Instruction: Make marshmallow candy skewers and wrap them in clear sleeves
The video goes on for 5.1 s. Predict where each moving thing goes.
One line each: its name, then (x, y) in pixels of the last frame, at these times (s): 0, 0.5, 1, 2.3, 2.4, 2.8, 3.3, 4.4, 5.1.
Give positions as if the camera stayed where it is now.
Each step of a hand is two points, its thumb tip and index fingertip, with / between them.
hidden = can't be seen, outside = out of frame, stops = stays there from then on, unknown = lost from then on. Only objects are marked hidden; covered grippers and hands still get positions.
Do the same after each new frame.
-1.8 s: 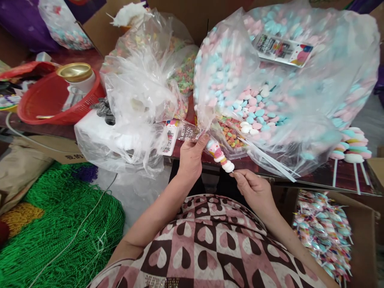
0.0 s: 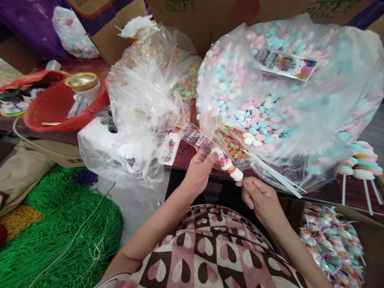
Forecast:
marshmallow candy skewer: (228, 165) (222, 164) (226, 163) (217, 158) (216, 159) (214, 162) (212, 162) (234, 143) (243, 140)
clear printed candy sleeve: (204, 144) (200, 144) (196, 144) (203, 145) (203, 146) (200, 149) (198, 150) (206, 148) (214, 160)
left hand: (221, 151)/(219, 148) (204, 142)/(210, 140) (202, 142)/(199, 142) (225, 152)/(224, 152) (224, 154)/(222, 153) (219, 151)/(220, 153) (221, 154)/(218, 151) (213, 147)/(215, 143) (209, 147)/(204, 147)
right hand: (244, 179)/(236, 185) (235, 181)/(231, 178) (245, 176)/(237, 181) (231, 179)/(226, 173) (228, 178)/(224, 175) (226, 181)/(221, 177) (225, 181)/(218, 176) (223, 163)/(227, 168) (235, 162)/(236, 166)

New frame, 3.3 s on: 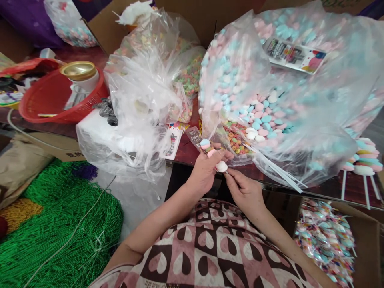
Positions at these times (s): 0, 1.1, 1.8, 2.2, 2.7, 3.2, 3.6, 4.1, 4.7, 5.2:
marshmallow candy skewer: (214, 156) (238, 137) (248, 134) (253, 131) (256, 130) (246, 137) (249, 140) (259, 134) (253, 140) (288, 126)
clear printed candy sleeve: (201, 144) (209, 142) (217, 154) (217, 153) (213, 149) (217, 153) (218, 157) (221, 157) (234, 164) (216, 154)
left hand: (225, 148)/(221, 145) (217, 140)/(219, 137) (213, 141)/(207, 141) (210, 140)/(209, 147) (194, 134)/(194, 143) (200, 136)/(198, 146) (207, 141)/(202, 152) (204, 138)/(200, 148) (218, 149)/(213, 159) (202, 139)/(201, 148)
right hand: (227, 175)/(220, 170) (227, 157)/(229, 162) (239, 156)/(239, 160) (243, 151)/(245, 162) (250, 153)/(246, 159) (243, 160)/(237, 164) (235, 161)/(236, 171) (249, 159)/(245, 151) (237, 166)/(243, 179) (284, 156)/(262, 162)

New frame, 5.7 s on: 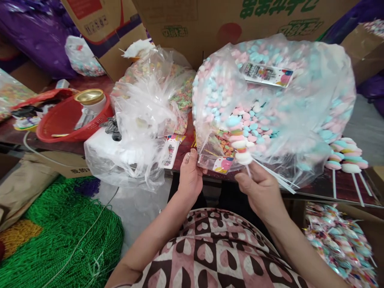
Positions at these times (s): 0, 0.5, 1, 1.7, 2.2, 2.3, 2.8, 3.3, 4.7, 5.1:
marshmallow candy skewer: (239, 142) (228, 143) (237, 139) (252, 149) (245, 169) (244, 172) (244, 176) (238, 177) (223, 171) (215, 168)
clear printed candy sleeve: (212, 162) (209, 163) (212, 162) (207, 156) (208, 156) (208, 156) (213, 162) (211, 162) (210, 160) (208, 168)
left hand: (197, 148)/(199, 156) (193, 150)/(192, 159) (197, 150)/(201, 157) (193, 146)/(196, 155) (194, 145)/(196, 153) (194, 145)/(196, 153) (198, 148)/(197, 155) (201, 148)/(199, 155) (219, 160)/(215, 156) (220, 166)/(215, 161)
right hand: (234, 172)/(233, 159) (227, 165)/(226, 161) (230, 159)/(236, 172) (260, 172)/(248, 176) unknown

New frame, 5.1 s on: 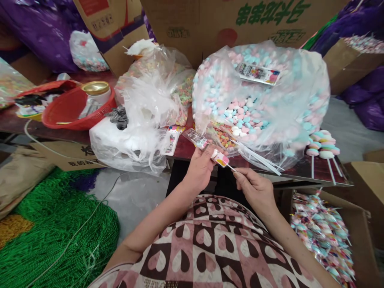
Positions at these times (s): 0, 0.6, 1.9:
marshmallow candy skewer: (212, 152) (209, 147) (200, 137)
clear printed candy sleeve: (206, 146) (209, 146) (199, 136)
left hand: (216, 143)/(211, 143) (226, 150)/(223, 148) (216, 141)/(216, 140)
right hand: (235, 173)/(231, 172) (228, 168)/(223, 172) (214, 160)/(209, 159)

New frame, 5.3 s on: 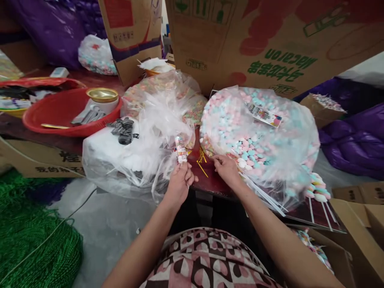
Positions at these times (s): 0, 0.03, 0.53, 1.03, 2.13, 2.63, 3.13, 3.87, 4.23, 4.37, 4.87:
marshmallow candy skewer: (181, 151) (181, 151) (181, 152) (183, 154) (182, 159) (182, 159) (182, 158) (186, 156) (178, 157) stops
clear printed candy sleeve: (181, 150) (181, 150) (180, 150) (182, 152) (181, 157) (181, 157) (181, 156) (186, 154) (177, 155) stops
left hand: (189, 160)/(191, 167) (189, 161)/(191, 167) (188, 161)/(191, 167) (189, 162)/(191, 168) (183, 170)/(190, 173) (183, 170)/(190, 172) (183, 171)/(189, 172) (195, 167)/(195, 171) (188, 164)/(189, 169) (183, 164)/(185, 169) (183, 162)/(187, 169)

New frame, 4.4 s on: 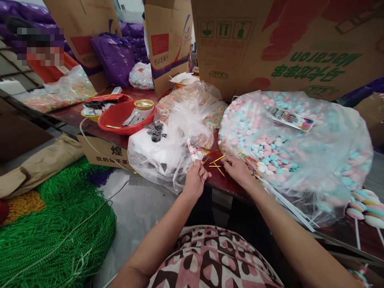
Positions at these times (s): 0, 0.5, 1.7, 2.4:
marshmallow candy skewer: (194, 152) (194, 152) hidden (232, 160)
clear printed candy sleeve: (193, 150) (194, 150) hidden (234, 158)
gold twist tie: hidden hidden (207, 165) (224, 176)
right hand: (225, 162)/(220, 162) (222, 157)/(219, 159) (218, 163)/(215, 166) (225, 174)/(219, 172)

